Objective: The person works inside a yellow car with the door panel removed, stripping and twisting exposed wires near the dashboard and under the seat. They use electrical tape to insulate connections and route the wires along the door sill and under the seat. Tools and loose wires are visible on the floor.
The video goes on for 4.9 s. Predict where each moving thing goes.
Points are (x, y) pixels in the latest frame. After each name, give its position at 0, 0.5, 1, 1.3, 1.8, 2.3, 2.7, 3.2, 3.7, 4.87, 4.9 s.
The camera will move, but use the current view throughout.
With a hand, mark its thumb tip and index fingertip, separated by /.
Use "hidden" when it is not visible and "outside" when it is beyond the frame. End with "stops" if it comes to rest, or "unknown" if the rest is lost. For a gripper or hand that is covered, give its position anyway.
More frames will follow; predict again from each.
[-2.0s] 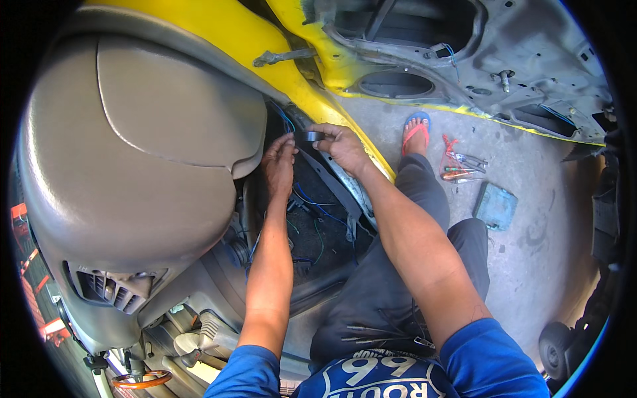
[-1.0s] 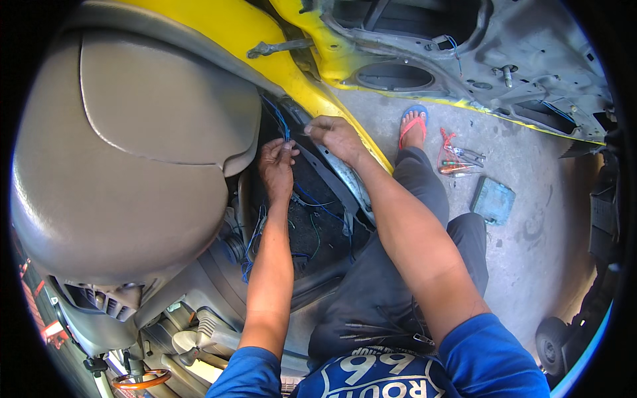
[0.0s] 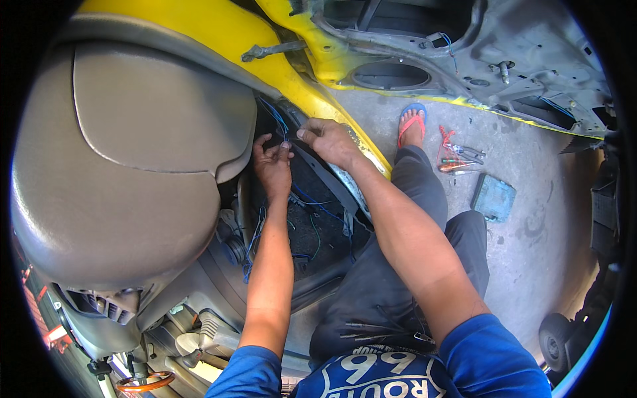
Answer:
black electrical tape roll: (309, 132) (308, 134) (304, 136) (301, 139) (301, 140) (298, 119) (278, 127) (301, 139) (306, 135) stops
right hand: (301, 135)/(304, 134) (299, 139)/(301, 132) (297, 140)/(301, 133) (301, 143)/(309, 138) (302, 141)/(300, 136) (304, 136)/(295, 117) (287, 138)/(285, 123) (295, 128)/(308, 139) (302, 141)/(298, 133) (297, 138)/(303, 138) (297, 139)/(303, 138)

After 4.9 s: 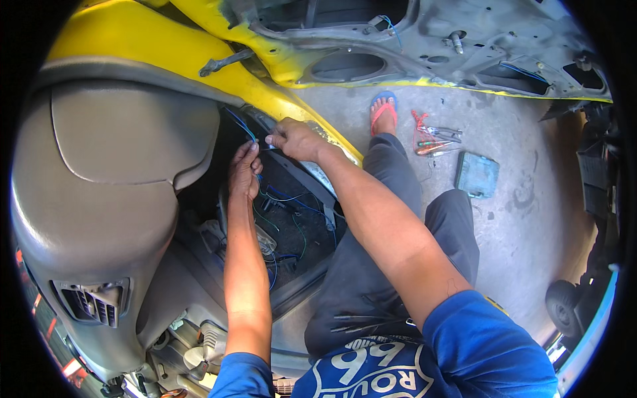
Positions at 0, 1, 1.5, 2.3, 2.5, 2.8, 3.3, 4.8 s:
black electrical tape roll: (277, 138) (339, 110) (503, 202) (439, 156) (466, 154) (474, 171) (471, 163) (544, 345)
blue and green wire bundle: (255, 143) (253, 141) (268, 202) (301, 213) (303, 212) (318, 181) hidden hidden
left hand: (254, 145)/(256, 140) (244, 137)/(249, 139) (282, 166)/(282, 165) (319, 184)/(325, 186) (311, 193)/(319, 194) (327, 211)/(325, 216) (323, 205)/(314, 205) (551, 190)/(533, 177)
right hand: (267, 140)/(274, 138) (334, 120)/(336, 118) (506, 196)/(497, 197) (425, 157)/(423, 144) (455, 156)/(447, 142) (464, 175)/(458, 169) (467, 174)/(465, 164) (555, 337)/(548, 333)

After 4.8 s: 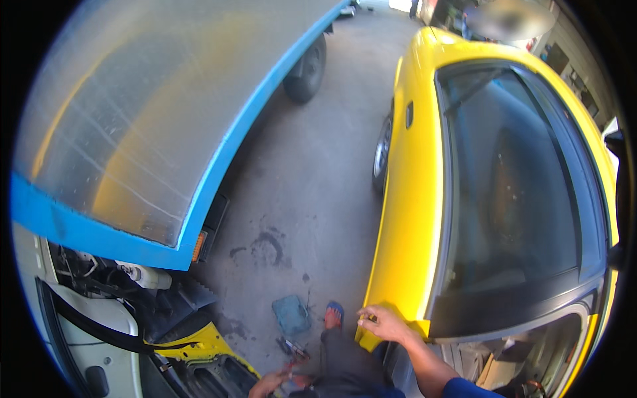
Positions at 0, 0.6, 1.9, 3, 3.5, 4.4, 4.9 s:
black electrical tape roll: (370, 317) (396, 304) (271, 350) (295, 372) (335, 386) (311, 387) outside
left hand: (290, 376)/(289, 371) (246, 310)/(246, 308) (358, 240)/(356, 243) (362, 250)/(361, 257) (326, 268)/(324, 266) (320, 283)/(317, 279) (354, 344)/(353, 342)
right hand: (359, 326)/(360, 318) (386, 310)/(383, 299) (278, 345)/(271, 345) (302, 367)/(297, 366) (338, 382)/(335, 381) (315, 381)/(309, 380) outside

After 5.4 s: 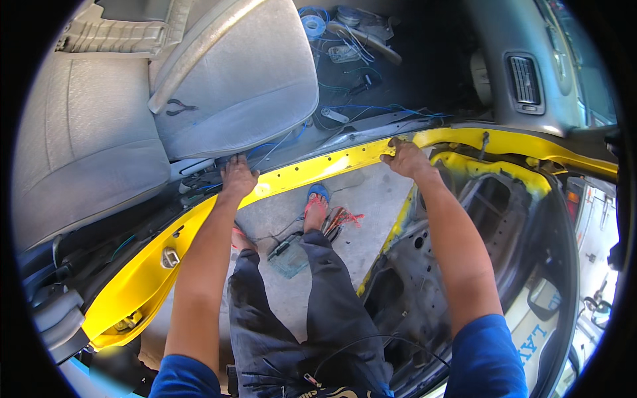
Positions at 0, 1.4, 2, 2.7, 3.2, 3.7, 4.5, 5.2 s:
blue and green wire bundle: (289, 139) (279, 144) (312, 140) (257, 158) (251, 158) (240, 167) (233, 156) (221, 164)
left hand: (256, 173)/(239, 153) (186, 187)/(184, 185) (181, 189)/(179, 188) (212, 188)/(212, 174) (247, 174)/(248, 165) (234, 180)/(238, 171) (239, 177)/(240, 174) (213, 191)/(203, 187)
right hand: (384, 159)/(393, 142) (384, 125)/(381, 102) (399, 131)/(400, 126) (407, 133)/(403, 126) (363, 151)/(358, 132) (278, 189)/(278, 164) (259, 186)/(258, 159) (276, 163)/(281, 161)

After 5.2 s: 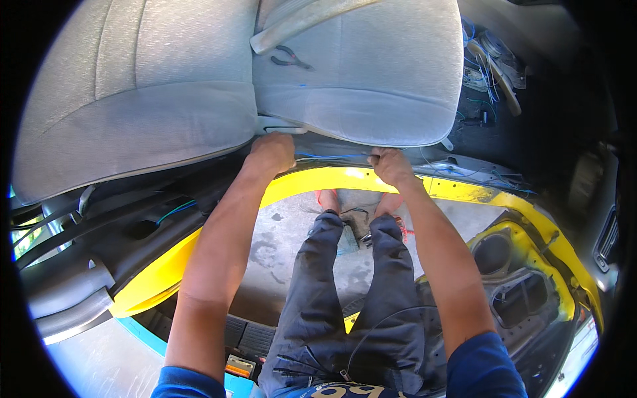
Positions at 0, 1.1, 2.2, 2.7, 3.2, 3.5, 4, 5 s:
black electrical tape roll: hidden (332, 158) (354, 187) (368, 184) (368, 180) (359, 183) (351, 183) (352, 188)
blue and green wire bundle: (330, 156) (330, 158) (335, 164) (385, 163) (359, 153) (357, 160) (355, 156) (349, 158)
left hand: (293, 162)/(283, 151) (312, 154)/(314, 152) (318, 166)/(317, 173) (352, 171)/(349, 169) (343, 159)/(341, 161) (351, 177)/(351, 169) (344, 170)/(338, 164) (335, 166)/(335, 162)
right hand: (368, 159)/(373, 157) (335, 166)/(333, 147) (357, 159)/(343, 164) (365, 159)/(364, 163) (356, 194)/(369, 153) (349, 196)/(371, 149) (341, 190)/(367, 151) (356, 185)/(360, 182)

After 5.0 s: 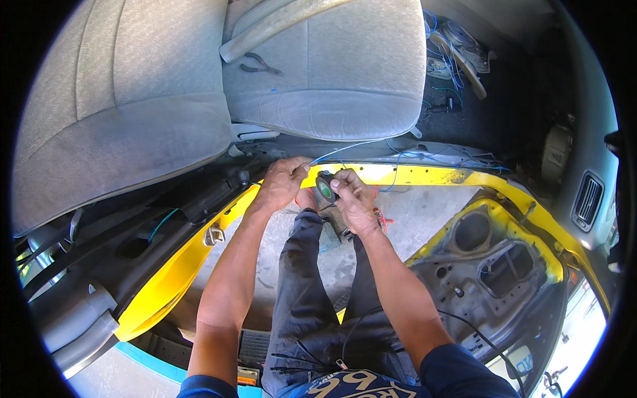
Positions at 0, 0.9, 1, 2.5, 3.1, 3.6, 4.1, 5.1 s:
black electrical tape roll: (326, 186) (313, 189) (314, 190) (317, 161) (324, 185) (316, 165) (309, 177) (306, 184)
blue and green wire bundle: (320, 157) (323, 170) (323, 171) (321, 170) (317, 168) (323, 175) (320, 165) (317, 169)
left hand: (308, 167)/(308, 163) (308, 171)/(303, 171) (308, 171)/(304, 171) (312, 179)/(304, 157) (319, 187)/(320, 146) (309, 190)/(311, 160) (312, 180)/(311, 165) (305, 179)/(301, 181)
right hand: (331, 182)/(334, 180) (323, 181)/(330, 174) (323, 180)/(328, 171) (327, 169)/(327, 170) (328, 170)/(326, 169) (326, 176)/(324, 175) (323, 169)/(322, 168) (309, 185)/(308, 185)

